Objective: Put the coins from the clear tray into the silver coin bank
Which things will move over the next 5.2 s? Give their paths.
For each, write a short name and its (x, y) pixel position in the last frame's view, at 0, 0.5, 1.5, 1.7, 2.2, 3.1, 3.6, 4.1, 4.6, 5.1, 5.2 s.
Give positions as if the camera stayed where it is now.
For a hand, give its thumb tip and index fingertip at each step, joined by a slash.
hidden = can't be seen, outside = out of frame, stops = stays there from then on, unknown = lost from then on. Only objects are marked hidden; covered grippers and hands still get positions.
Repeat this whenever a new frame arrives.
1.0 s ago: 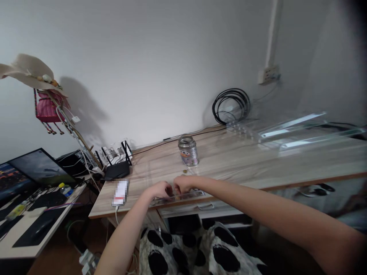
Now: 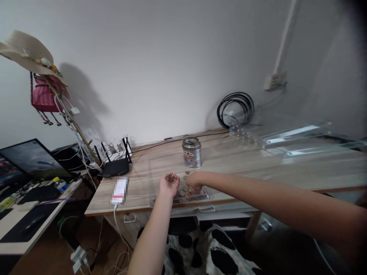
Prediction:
handful of coins: (171, 180) (165, 182) (165, 182) (165, 182) (166, 181) (171, 192) (167, 190) (164, 193) (162, 187) (163, 172) (162, 169)
left hand: (168, 175)/(171, 174) (164, 176)/(164, 176) (165, 177)/(166, 176) (165, 178)/(165, 176) (164, 177)/(165, 177) (174, 202)/(176, 197) (171, 202)/(171, 194) (167, 201)/(166, 200) (169, 190)/(166, 190) (164, 167)/(166, 172) (164, 165)/(164, 168)
right hand: (191, 197)/(195, 192) (182, 183)/(178, 176) (191, 198)/(190, 197) (190, 199)/(189, 198) (173, 174)/(171, 174) (187, 200)/(182, 199) (181, 201)/(175, 199) (175, 183)/(173, 181) (173, 184)/(173, 183) (164, 167)/(165, 170) (169, 156)/(168, 158)

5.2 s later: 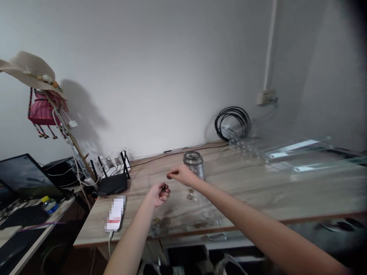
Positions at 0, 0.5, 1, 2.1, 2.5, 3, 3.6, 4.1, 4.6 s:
handful of coins: (163, 189) (159, 182) (162, 183) (163, 184) (162, 183) (164, 185) (164, 184) (164, 186) (162, 183)
left hand: (165, 183)/(166, 187) (165, 173)/(166, 177) (165, 176)/(167, 178) (166, 177)/(166, 180) (165, 179)/(169, 178) (169, 180)/(169, 181) (166, 176)/(170, 179) (168, 181)/(169, 179) (163, 175)/(164, 180)
right hand: (170, 174)/(169, 175) (192, 152)/(192, 154) (166, 174)/(164, 175) (166, 178)/(164, 178) (174, 166)/(172, 168) (189, 152)/(189, 152) (169, 172)/(167, 174) (194, 156)/(193, 155) (163, 181)/(163, 180)

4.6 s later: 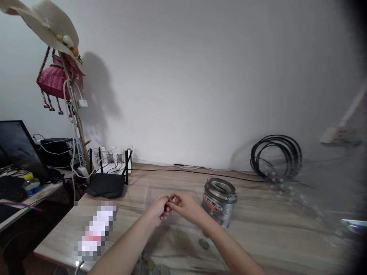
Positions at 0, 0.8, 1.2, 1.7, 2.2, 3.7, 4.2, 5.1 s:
handful of coins: (167, 206) (168, 209) (167, 206) (171, 209) (168, 210) (168, 206) (170, 204) (173, 201)
left hand: (171, 195)/(172, 204) (172, 206)/(176, 200) (172, 199)/(173, 195) (177, 201)/(180, 194) (174, 205)/(176, 200) (173, 201)/(175, 201) (173, 197)/(173, 202) (173, 201)/(174, 195)
right hand: (170, 204)/(169, 202) (222, 180)/(222, 181) (213, 179)/(213, 177) (173, 200)/(171, 202) (225, 186)/(224, 186) (220, 184)/(222, 187) (177, 196)/(175, 195) (195, 185)/(193, 182)

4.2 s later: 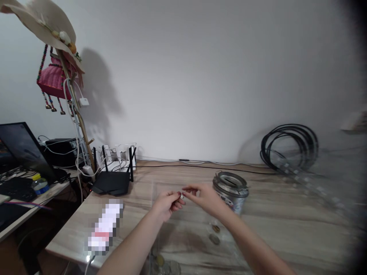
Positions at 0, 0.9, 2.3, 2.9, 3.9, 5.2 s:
left hand: (181, 193)/(181, 198) (181, 197)/(181, 191) (170, 182)/(183, 188) (178, 186)/(191, 194) (215, 242)/(219, 245) (194, 233)/(195, 230)
right hand: (185, 192)/(182, 191) (203, 180)/(201, 178) (193, 189)/(189, 189) (235, 177)/(234, 180) (213, 221)/(211, 221) (215, 221)/(210, 218)

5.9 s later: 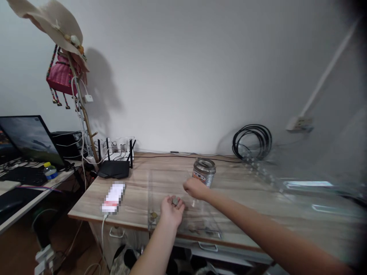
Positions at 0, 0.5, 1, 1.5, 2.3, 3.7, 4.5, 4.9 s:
left hand: (170, 196)/(175, 196) (172, 197)/(174, 194) (173, 197)/(175, 194) (173, 196)/(174, 194) (175, 196)/(177, 194) (177, 196)/(177, 198) (188, 212)/(182, 208) (184, 220)/(184, 216)
right hand: (186, 189)/(184, 190) (209, 224)/(206, 222) (207, 226)/(199, 224) (206, 226)/(206, 227) (185, 197)/(182, 196) (204, 229)/(199, 229) (214, 226)/(209, 233) (205, 225)/(195, 224)

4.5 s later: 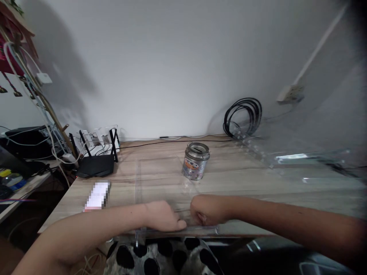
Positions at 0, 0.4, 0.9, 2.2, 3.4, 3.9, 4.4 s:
handful of coins: hidden hidden (164, 199) (157, 271) (153, 201) (157, 167) (158, 176)
left hand: (179, 214)/(172, 211) (175, 222)/(175, 219) (171, 203)/(168, 203) (158, 255)/(159, 251) (157, 191)/(162, 188) (161, 162)/(164, 163) (162, 169)/(166, 168)
right hand: (209, 222)/(204, 230) (199, 223)/(188, 222) (193, 225)/(185, 227) (158, 224)/(153, 220) (195, 145)/(194, 144) (176, 149)/(172, 148) (181, 150)/(178, 148)

